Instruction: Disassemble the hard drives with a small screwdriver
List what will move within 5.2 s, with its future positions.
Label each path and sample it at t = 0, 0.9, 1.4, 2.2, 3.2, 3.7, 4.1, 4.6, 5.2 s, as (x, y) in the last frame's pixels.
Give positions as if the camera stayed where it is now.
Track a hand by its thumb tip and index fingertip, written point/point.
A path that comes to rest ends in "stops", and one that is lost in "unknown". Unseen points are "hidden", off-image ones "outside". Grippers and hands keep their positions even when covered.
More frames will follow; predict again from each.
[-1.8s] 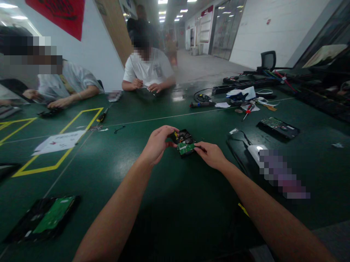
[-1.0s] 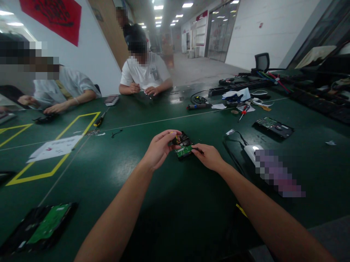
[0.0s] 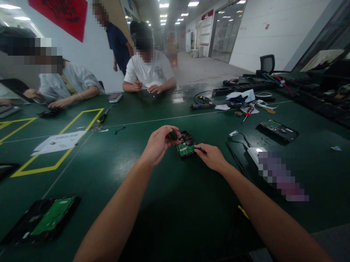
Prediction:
left hand: (172, 128)/(178, 129) (175, 130)/(179, 132) (176, 129)/(180, 131) stops

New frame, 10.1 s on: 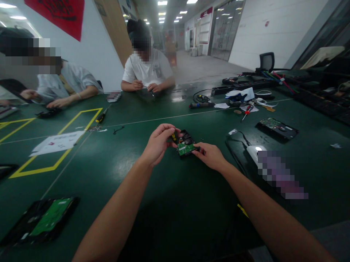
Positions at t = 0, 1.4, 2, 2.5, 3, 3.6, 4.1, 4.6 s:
left hand: (174, 129)/(175, 127) (174, 130)/(178, 131) (175, 128)/(178, 131) (176, 129)/(181, 129) (172, 129)/(176, 130) (176, 127)/(181, 131) stops

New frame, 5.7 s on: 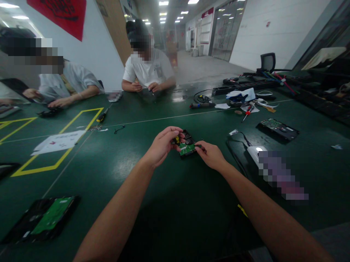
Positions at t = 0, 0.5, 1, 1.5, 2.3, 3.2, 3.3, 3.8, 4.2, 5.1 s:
left hand: (178, 132)/(182, 131) (180, 133)/(184, 136) (176, 130)/(178, 132) (177, 129)/(182, 130) (180, 131)/(183, 133) (179, 129)/(184, 136) (182, 132)/(184, 137) (178, 130)/(181, 136) (175, 125)/(182, 134) (178, 130)/(180, 135)

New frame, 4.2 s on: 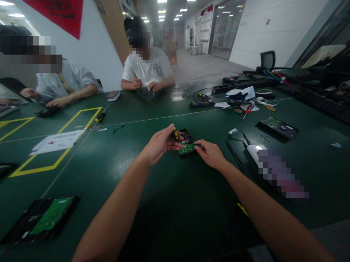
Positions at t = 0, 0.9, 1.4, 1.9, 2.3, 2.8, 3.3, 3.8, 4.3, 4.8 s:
left hand: (174, 124)/(181, 132) (177, 128)/(180, 134) (181, 130)/(184, 135) (178, 128)/(183, 133) (179, 129)/(182, 136) (178, 128)/(182, 137) (177, 130)/(186, 137) (177, 128)/(183, 137) (174, 127)/(180, 132) (171, 126)/(175, 134)

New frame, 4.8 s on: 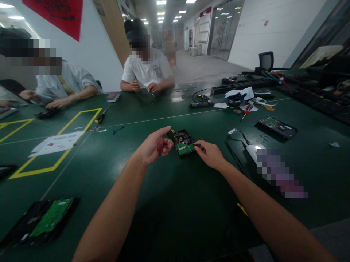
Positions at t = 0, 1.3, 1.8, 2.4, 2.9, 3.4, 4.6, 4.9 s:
left hand: (171, 126)/(175, 135) (178, 131)/(183, 136) (174, 128)/(179, 130) (174, 129)/(176, 128) (177, 130)/(181, 132) (173, 127)/(180, 128) (174, 126)/(180, 134) (178, 130)/(182, 134)

